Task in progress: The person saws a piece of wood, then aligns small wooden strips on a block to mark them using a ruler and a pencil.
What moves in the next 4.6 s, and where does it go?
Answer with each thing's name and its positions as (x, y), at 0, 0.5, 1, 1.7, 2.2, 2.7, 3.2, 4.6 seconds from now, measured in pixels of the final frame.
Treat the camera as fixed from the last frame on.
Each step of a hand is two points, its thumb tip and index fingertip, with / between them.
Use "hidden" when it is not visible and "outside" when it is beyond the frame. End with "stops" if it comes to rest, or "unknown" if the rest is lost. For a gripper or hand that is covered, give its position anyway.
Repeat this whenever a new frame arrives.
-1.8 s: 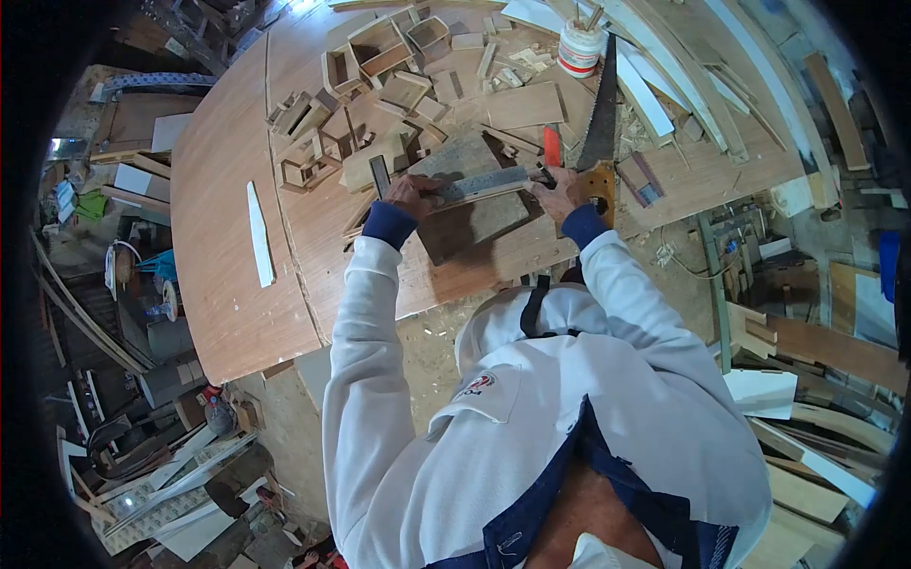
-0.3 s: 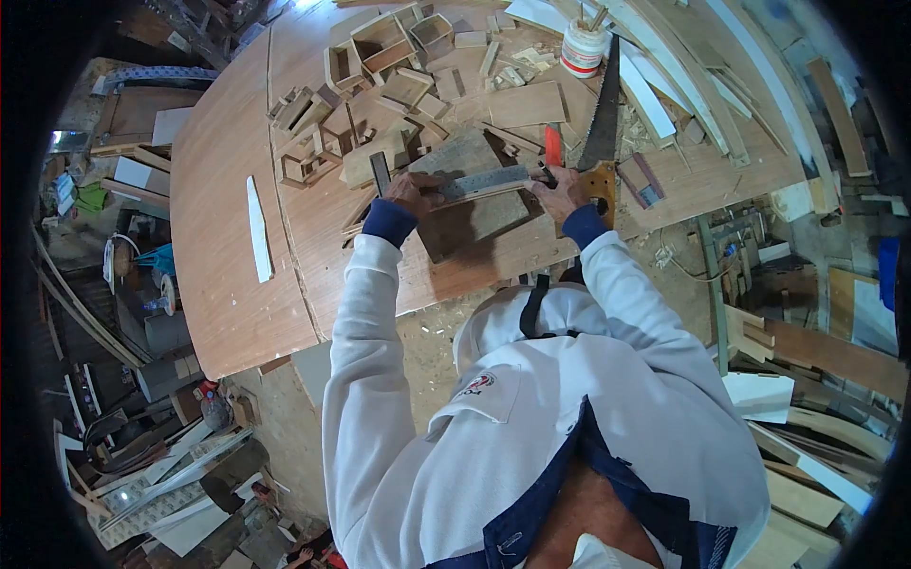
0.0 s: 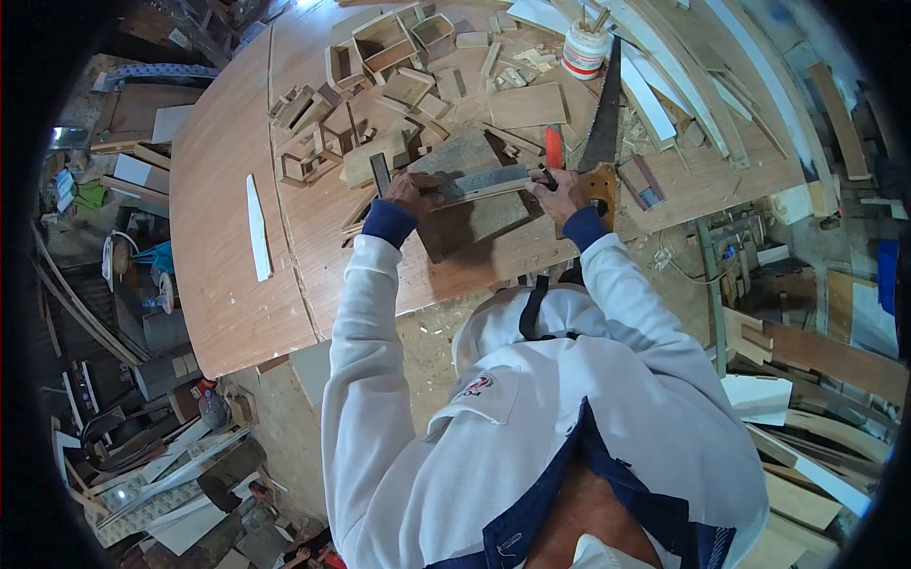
metal try square: (461, 186) (462, 183) (464, 184) (459, 195) (462, 197) (470, 204) (468, 203) (462, 199)
left hand: (439, 199)/(441, 179) (440, 197)/(443, 178) (440, 196)/(443, 176) (432, 186)/(448, 167) (433, 205)/(456, 173) (456, 222)/(455, 193) (449, 226)/(454, 198) (446, 216)/(453, 190)
right hand: (531, 185)/(534, 175) (530, 186)/(534, 175) (532, 188)/(536, 179) (531, 186)/(533, 176) (529, 177)/(521, 189) (535, 174)/(532, 185) (543, 168)/(553, 173) (529, 178)/(530, 174)

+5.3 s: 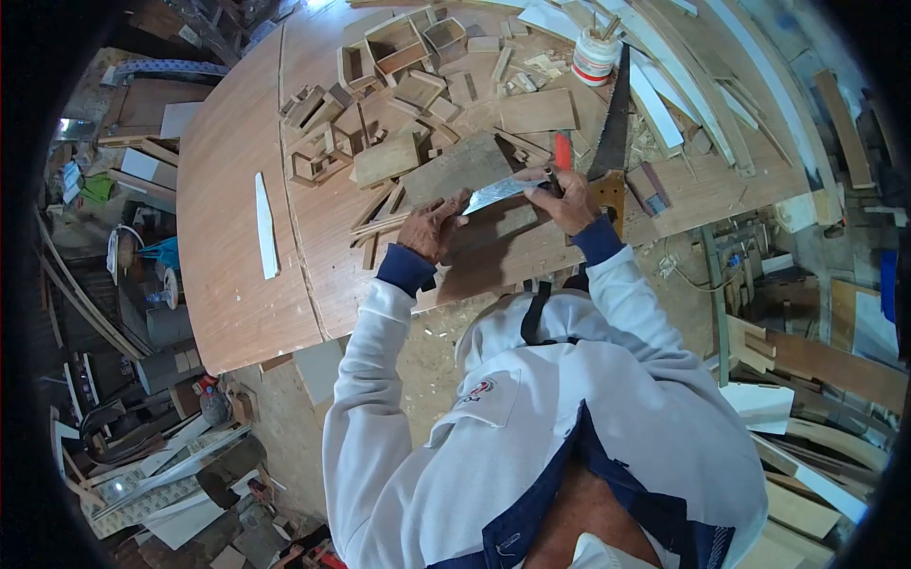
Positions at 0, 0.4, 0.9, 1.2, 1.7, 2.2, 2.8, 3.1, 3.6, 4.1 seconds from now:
dark pencil: (552, 182) (526, 192) (530, 184) (536, 174) (560, 174) (557, 186) stops
left hand: (462, 219)/(468, 192) (460, 233)/(468, 198) (455, 217)/(459, 209) (472, 210)/(471, 193) (463, 200)/(468, 180) (465, 198)/(467, 177) stops
right hand: (532, 187)/(524, 175) (530, 198)/(516, 179) (516, 186)/(529, 181) (517, 183)/(531, 182) (544, 175)/(555, 170) (541, 191)/(549, 187) (540, 189)/(547, 185) (540, 190)/(548, 186) (539, 190)/(545, 181) (539, 189)/(543, 180)

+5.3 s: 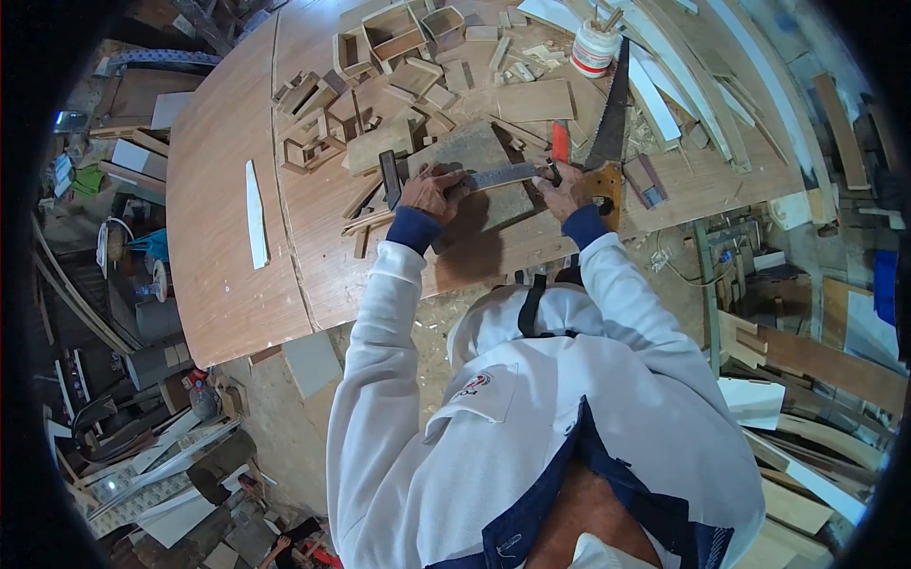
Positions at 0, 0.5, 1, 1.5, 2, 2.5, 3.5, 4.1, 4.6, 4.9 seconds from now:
dark pencil: (552, 172) (552, 174) (553, 173) (552, 174) (553, 173) (554, 173) (554, 174) (558, 170) (555, 191) (545, 204)
right hand: (536, 179)/(541, 163) (534, 177)/(536, 161) (533, 177)/(540, 164) (532, 174)/(535, 173) (532, 176)/(539, 171) (535, 179)/(536, 180) (537, 173)/(537, 179) (537, 173)/(540, 178) (578, 168)/(543, 177) (532, 190)/(525, 186)

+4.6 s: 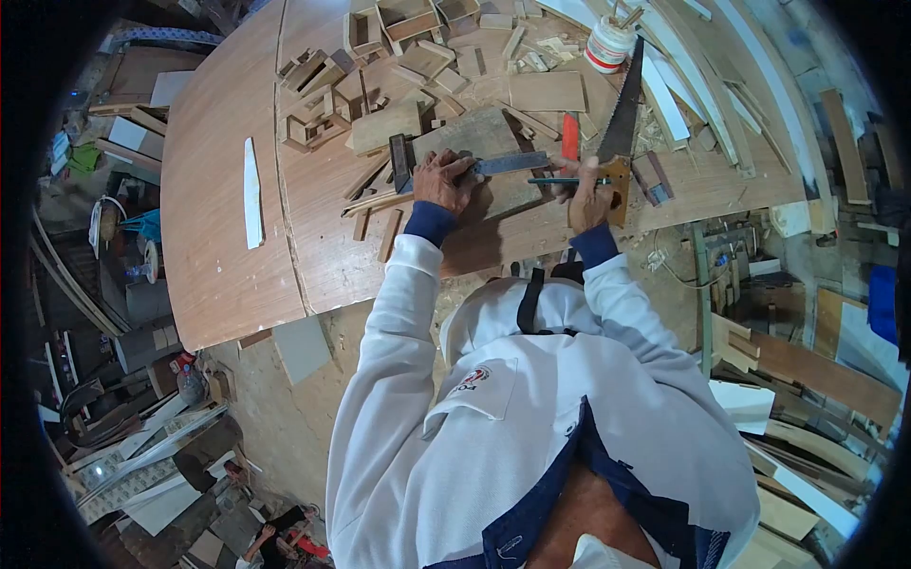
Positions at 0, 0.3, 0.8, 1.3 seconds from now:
dark pencil: (567, 181) (556, 193) (548, 199) (552, 200)
right hand: (592, 158)/(554, 166) (544, 178)/(536, 174) (529, 186)/(522, 177) (531, 181)/(525, 173)

